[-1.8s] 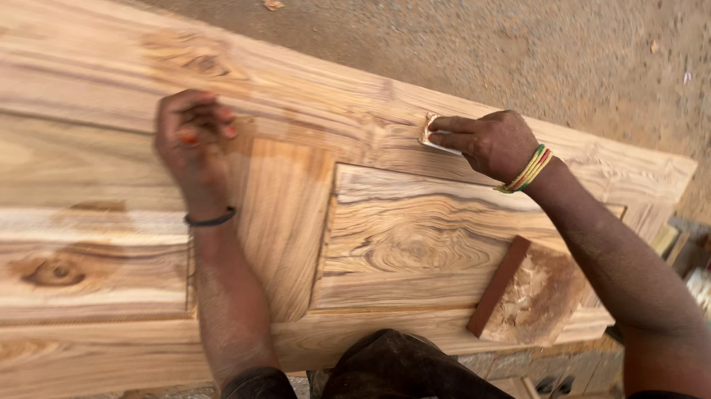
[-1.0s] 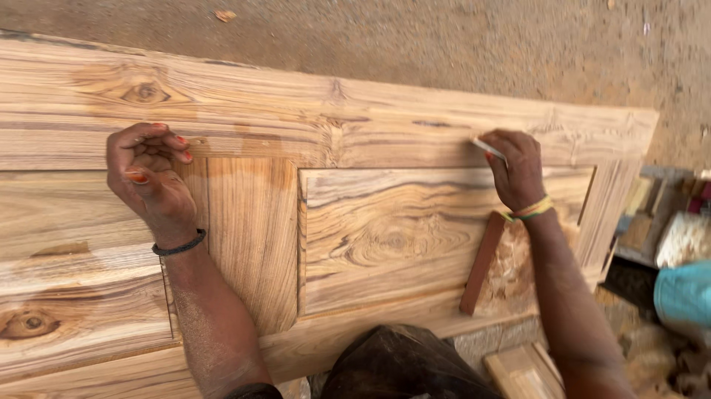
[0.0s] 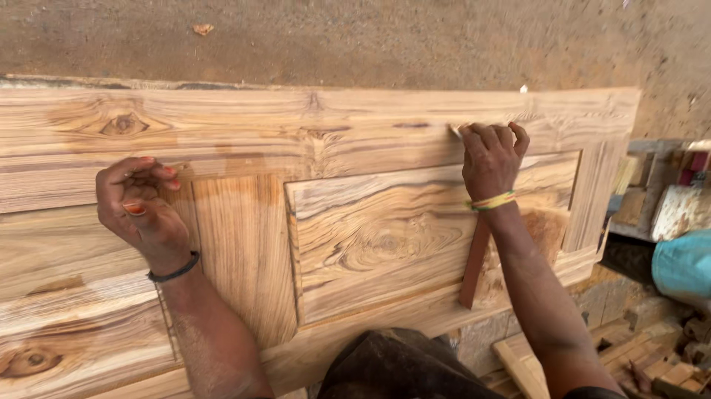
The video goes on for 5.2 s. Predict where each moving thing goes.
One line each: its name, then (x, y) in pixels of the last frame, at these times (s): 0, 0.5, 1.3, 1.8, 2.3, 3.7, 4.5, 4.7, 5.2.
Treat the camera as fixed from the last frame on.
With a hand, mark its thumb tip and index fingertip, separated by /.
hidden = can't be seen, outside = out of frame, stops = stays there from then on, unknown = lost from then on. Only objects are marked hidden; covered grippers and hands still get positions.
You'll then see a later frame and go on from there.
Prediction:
small metal putty scraper: (457, 133) (449, 147) (460, 127) (433, 143) (436, 143) (452, 146) (487, 140) (490, 150) (487, 126)
left hand: (130, 210)/(147, 166) (151, 197)/(167, 157) (142, 194)/(160, 151) (172, 192)/(183, 150) (180, 191)/(184, 156) (208, 135)/(176, 131) (201, 133)/(169, 133) (196, 124)/(161, 123) (201, 128)/(166, 128)
right hand: (471, 141)/(464, 133) (450, 152)/(448, 134) (466, 126)/(465, 121) (436, 143)/(433, 137) (439, 139)/(444, 137) (460, 145)/(451, 137) (493, 144)/(490, 135) (496, 161)/(492, 147) (496, 117)/(497, 122)

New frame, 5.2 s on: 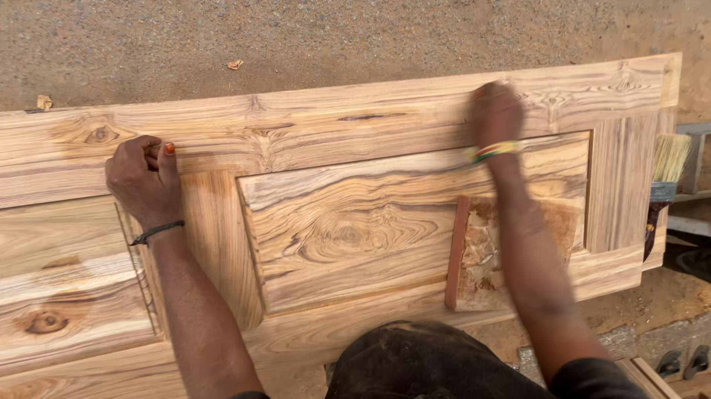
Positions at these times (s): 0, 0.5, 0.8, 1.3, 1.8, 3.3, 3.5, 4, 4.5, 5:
small metal putty scraper: (475, 102) (423, 124) (501, 113) (336, 157) (525, 245) (593, 262) (596, 251) (588, 229) (589, 222) (552, 222)
square stained wooden board with putty: (511, 254) (511, 254) (511, 254) (511, 254) (511, 254) (511, 254) (548, 257) (548, 237) (543, 234) (499, 240)
left hand: (168, 144)/(157, 150) (170, 145)/(157, 149) (170, 143)/(158, 151) (154, 139)/(147, 147) (136, 138)/(123, 145) (404, 303)/(376, 270) (499, 306)/(479, 265) (528, 299)/(478, 253) (519, 300)/(478, 260) (488, 316)/(440, 279)
right hand: (482, 90)/(485, 95) (428, 114)/(423, 118) (507, 101)/(507, 103) (335, 154)/(336, 159) (522, 241)/(519, 234) (599, 269)/(599, 259) (602, 260)/(603, 251) (603, 234)/(600, 223) (600, 222)/(597, 214) (567, 222)/(562, 215)

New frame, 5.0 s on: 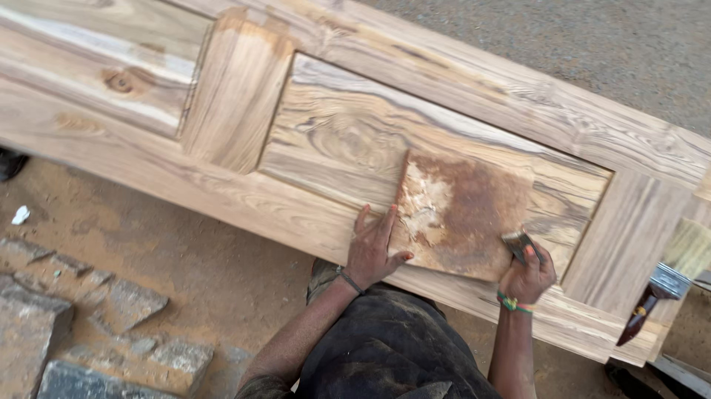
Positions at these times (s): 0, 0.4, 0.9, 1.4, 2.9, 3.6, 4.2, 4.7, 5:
small metal putty scraper: (519, 245) (439, 175) (306, 130) outside (291, 22) (347, 16) outside (325, 45) (334, 32)
square stained wooden board with putty: (460, 216) (379, 163) (249, 134) (226, 132) (222, 125) (223, 125) (225, 134) stops
left hand: (409, 257)/(389, 201) (325, 206)/(299, 164) (188, 167)/(175, 152) (145, 167)/(150, 154) (132, 161)/(155, 153) (134, 160)/(157, 154) (141, 170)/(162, 166) (134, 174)/(158, 172) (136, 177)/(163, 174)
right hand: (532, 249)/(531, 243) (451, 175)/(452, 172) (312, 131)/(312, 127) (321, 3)/outside (295, 31)/(290, 21) (348, 20)/(342, 16) outside (326, 49)/(321, 50) (335, 25)/(331, 36)

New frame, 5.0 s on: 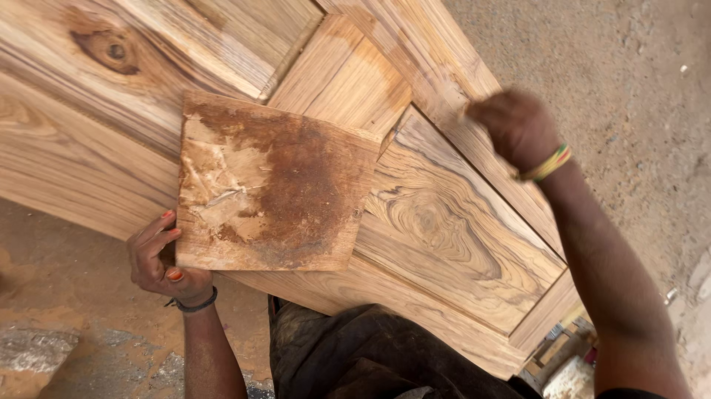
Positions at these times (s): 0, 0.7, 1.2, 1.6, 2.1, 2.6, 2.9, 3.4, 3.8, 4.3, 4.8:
small metal putty scraper: (471, 113) (482, 133) (508, 112) (413, 33) (490, 140) (572, 220) (568, 227) (530, 203) (556, 216) (533, 188) (561, 204)
square stained wooden board with putty: (273, 185) (268, 183) (262, 185) (259, 184) (251, 182) (299, 162) (377, 137) (408, 143) stops
left hand: (169, 272)/(176, 233) (166, 273)/(170, 232) (162, 263)/(167, 223) (155, 269)/(160, 226) (154, 268)/(163, 231) (240, 230)/(209, 232) (330, 195)/(294, 208) (357, 205)/(315, 168) (308, 107)/(274, 74) (310, 67)/(273, 34) (288, 53)/(275, 33)
right hand: (477, 107)/(462, 113) (490, 134)/(472, 135) (508, 115)/(499, 111) (428, 27)/(413, 33) (499, 145)/(485, 143) (576, 226)/(573, 219) (570, 232)/(568, 224) (528, 207)/(536, 197) (556, 220)/(554, 215) (536, 188)/(534, 189) (558, 206)/(565, 198)

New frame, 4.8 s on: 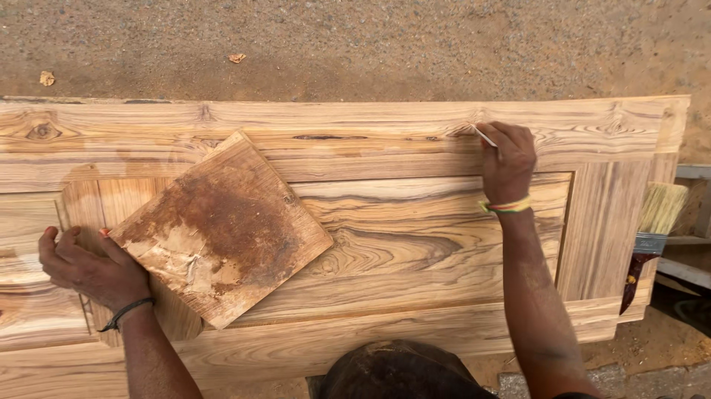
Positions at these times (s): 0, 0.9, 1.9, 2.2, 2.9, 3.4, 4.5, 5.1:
small metal putty scraper: (484, 135) (487, 134) (463, 130) (445, 146) (424, 163) (546, 157) (313, 219) (162, 300)
left hand: (100, 242)/(83, 239) (111, 243)/(93, 238) (117, 233)/(103, 233) (110, 221)/(96, 224) (111, 223)/(96, 226) (106, 218)/(88, 221) (105, 229)/(81, 235) (107, 249)/(87, 248)
right hand: (485, 138)/(481, 126) (499, 131)/(488, 124) (468, 134)/(468, 132) (452, 150)/(445, 141) (424, 167)/(421, 158) (544, 162)/(546, 152) (322, 221)/(308, 218) (182, 297)/(159, 304)

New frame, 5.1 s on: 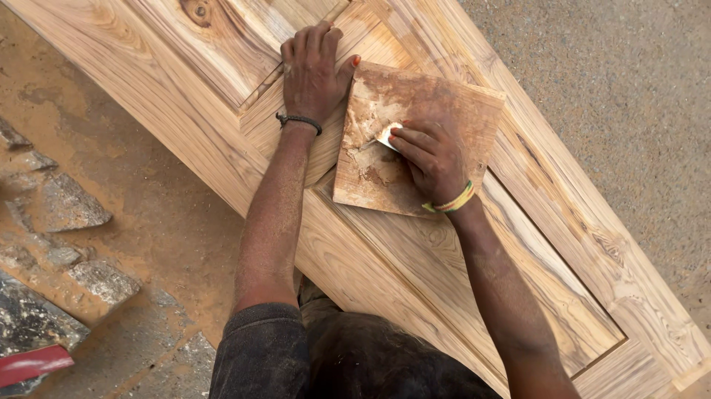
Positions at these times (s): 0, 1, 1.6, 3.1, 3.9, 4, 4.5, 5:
small metal putty scraper: (391, 136) (419, 171) (596, 363) (649, 315) (656, 328) (664, 324) (613, 290) (646, 303)
square stained wooden board with putty: (417, 140) (417, 140) (425, 136) (539, 183) stops
left hand: (360, 56)/(336, 36) (356, 47)/(350, 26) (403, 61)/(400, 64) (671, 242)/(657, 231) (668, 229)/(650, 218) stops
right hand: (401, 149)/(390, 137) (428, 182)/(419, 172) (606, 374)/(604, 364) (651, 322)/(662, 314) (656, 330)/(659, 322) (668, 327)/(667, 320) (618, 293)/(611, 291) (651, 309)/(655, 302)

